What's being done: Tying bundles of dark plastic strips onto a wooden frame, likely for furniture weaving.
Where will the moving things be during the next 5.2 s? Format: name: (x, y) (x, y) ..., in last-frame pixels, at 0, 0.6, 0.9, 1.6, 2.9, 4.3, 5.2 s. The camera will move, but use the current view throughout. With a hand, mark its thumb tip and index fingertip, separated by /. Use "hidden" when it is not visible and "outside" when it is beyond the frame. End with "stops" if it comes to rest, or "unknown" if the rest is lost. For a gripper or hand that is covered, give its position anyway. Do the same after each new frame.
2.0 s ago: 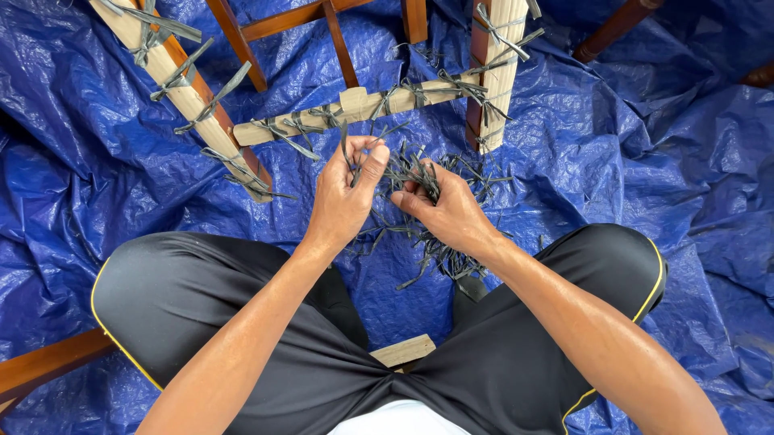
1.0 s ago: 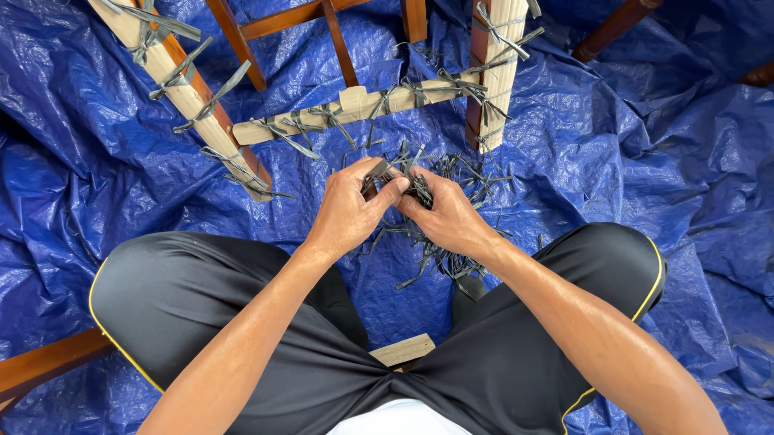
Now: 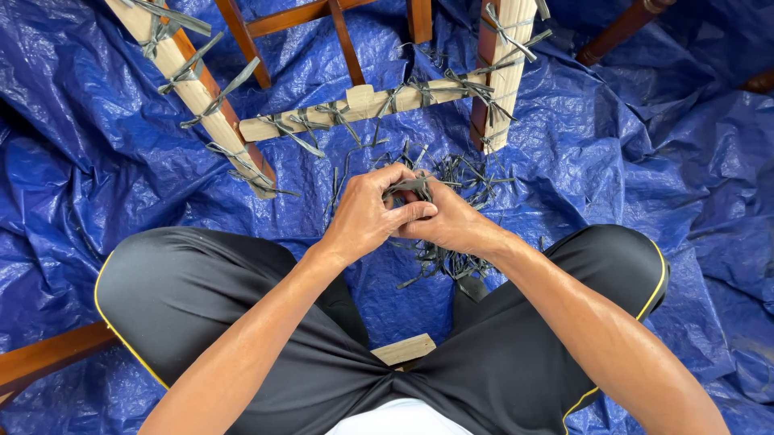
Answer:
bundle of dark plastic strips: (411, 191) (410, 187) (444, 169) (437, 176) (442, 174) (415, 192) (609, 140)
left hand: (433, 211)/(416, 189) (413, 175)/(402, 182) (376, 147)/(393, 157) (415, 191)/(417, 215) (410, 186)/(417, 229) (420, 218)/(414, 247) (367, 230)/(360, 220)
right hand: (394, 231)/(390, 201) (391, 209)/(407, 210) (417, 182)/(432, 175) (412, 177)/(413, 181) (419, 167)/(417, 165) (395, 199)/(393, 202) (597, 122)/(574, 146)

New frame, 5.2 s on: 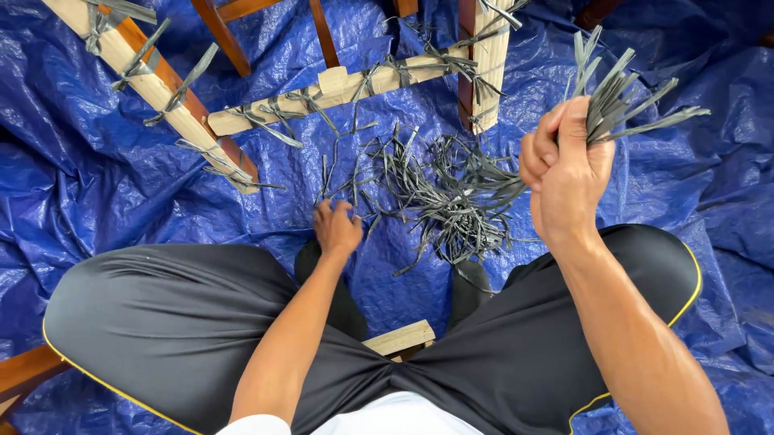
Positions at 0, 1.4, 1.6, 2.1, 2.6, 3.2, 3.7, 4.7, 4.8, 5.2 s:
bundle of dark plastic strips: (595, 121) (467, 152) (469, 144) (450, 156) (435, 171) (428, 166) (437, 165) (444, 154) (437, 157) (470, 136)
left hand: (357, 219)/(350, 209) (424, 215)/(432, 205) (427, 227)/(435, 218) (436, 186)/(430, 178) (354, 129)/(373, 140) (285, 105)/(300, 108) (374, 151)/(374, 134) (373, 151)/(379, 156) (384, 158)/(389, 162) (411, 187)/(411, 191)
right hand: (582, 101)/(558, 129) (459, 137)/(432, 132) (454, 136)/(431, 144) (430, 150)/(415, 170) (415, 167)/(401, 187) (412, 162)/(400, 181) (414, 163)/(394, 175) (418, 148)/(401, 150) (412, 154)/(400, 156) (451, 128)/(427, 135)

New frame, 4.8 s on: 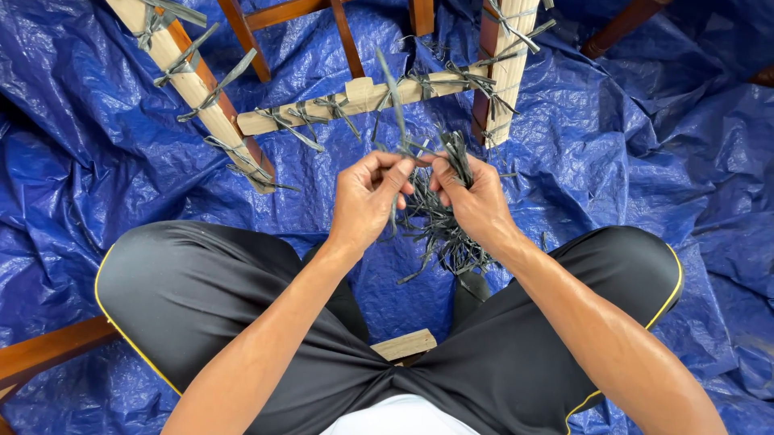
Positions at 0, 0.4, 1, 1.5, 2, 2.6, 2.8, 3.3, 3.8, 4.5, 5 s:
bundle of dark plastic strips: (457, 167) (490, 148) (514, 141) (495, 146) (454, 168) (450, 168) (445, 171) (435, 186) (443, 171) (425, 178) (422, 180)
left hand: (409, 164)/(413, 169) (433, 193)/(432, 197) (439, 210)/(437, 216) (420, 189)/(416, 162) (421, 186)/(381, 129) (409, 176)/(403, 149) (394, 166)/(400, 164) (398, 168)/(417, 157) (411, 175)/(415, 163) (414, 176)/(410, 183) (419, 184)/(407, 164)
right hand: (435, 162)/(422, 165) (474, 139)/(449, 145) (492, 128)/(480, 123) (466, 139)/(456, 132) (432, 162)/(427, 165) (428, 168)/(424, 168) (419, 178)/(423, 178) (405, 193)/(400, 180) (422, 170)/(425, 169) (414, 191)/(415, 142) (423, 189)/(422, 176)

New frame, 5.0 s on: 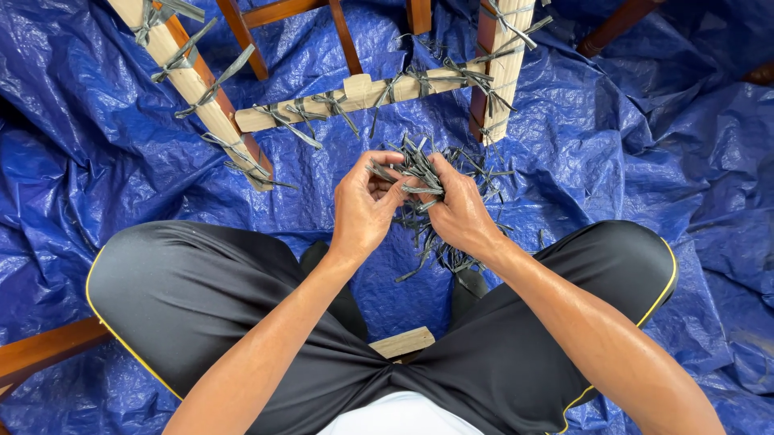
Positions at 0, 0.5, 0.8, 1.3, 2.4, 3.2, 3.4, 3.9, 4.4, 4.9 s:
bundle of dark plastic strips: (418, 178) (418, 185) (415, 194) (445, 170) (407, 137) (547, 90) (621, 77) (683, 87) (659, 99) (705, 103)
left hand: (415, 181)/(403, 161) (401, 196)/(397, 149) (395, 205)/(397, 141) (430, 199)/(398, 138) (438, 155)/(428, 152) (572, 53)/(563, 95) outside/(529, 24) (438, 197)/(407, 186) (394, 172)/(370, 162) (486, 196)/(471, 196)
right hand: (420, 186)/(419, 174) (406, 192)/(416, 185) (396, 203)/(409, 191) (425, 166)/(424, 176) (429, 169)/(422, 173) (555, 111)/(545, 139) (631, 95)/(612, 125) (675, 87)/(647, 108) (649, 93)/(623, 105) (687, 114)/(662, 126)

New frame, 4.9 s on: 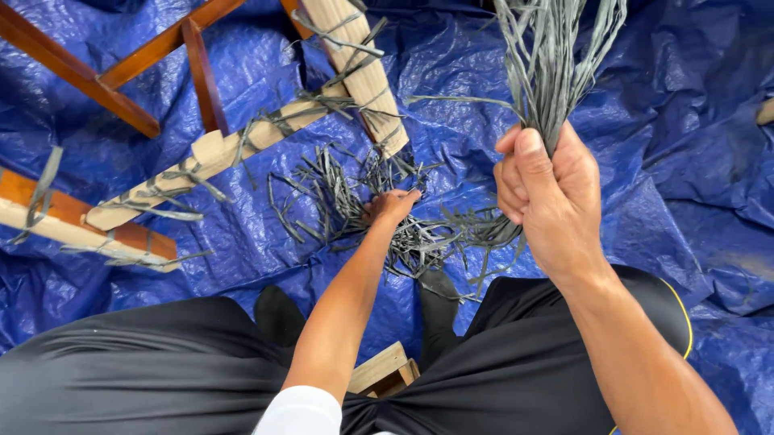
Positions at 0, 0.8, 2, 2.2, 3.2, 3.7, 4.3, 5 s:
bundle of dark plastic strips: (544, 115) (434, 130) (374, 156) (371, 160) (298, 207) (368, 175) (354, 204) (389, 183)
left hand: (420, 194)/(407, 194) (290, 219)/(276, 195) (287, 214)/(290, 204) (291, 224)/(288, 199) (311, 225)/(319, 218) (273, 205)/(301, 209) (301, 219)/(318, 228) (328, 251)/(335, 266)
right hand: (526, 134)/(506, 149) (417, 145)/(408, 156) (359, 170)/(359, 180) (358, 172)/(352, 175) (323, 246)/(324, 232) (342, 187)/(361, 204) (352, 184)/(326, 205) (391, 137)/(358, 136)

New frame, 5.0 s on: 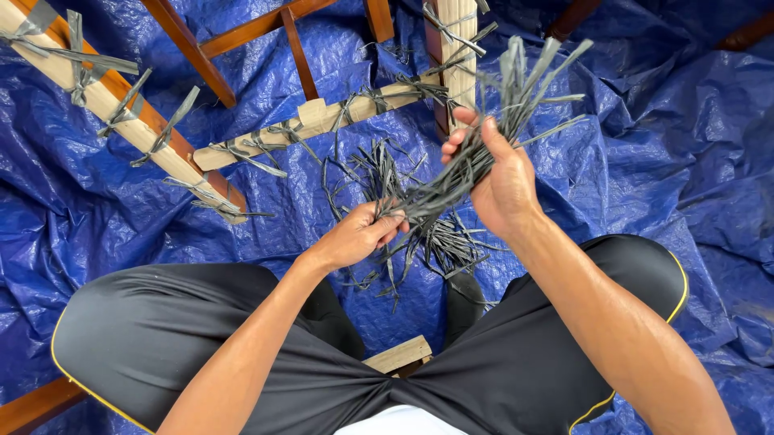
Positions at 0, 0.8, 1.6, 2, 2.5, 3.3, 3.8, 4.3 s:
bundle of dark plastic strips: (474, 160) (533, 122) (446, 149) (440, 155) (482, 151) (468, 153) (525, 129) (454, 155)
left hand: (402, 216)/(403, 232) (363, 227)/(361, 225) (420, 169)/(408, 153) (405, 161)/(401, 161) (355, 133)/(360, 143) (396, 166)/(400, 165) (360, 156)/(379, 177) (397, 176)/(403, 201)
right hand: (491, 116)/(457, 114) (531, 89)/(516, 102) (432, 152)/(426, 174) (423, 158)/(413, 180) (471, 121)/(478, 154) (445, 136)/(425, 147) (520, 101)/(498, 137) (433, 143)/(415, 162)

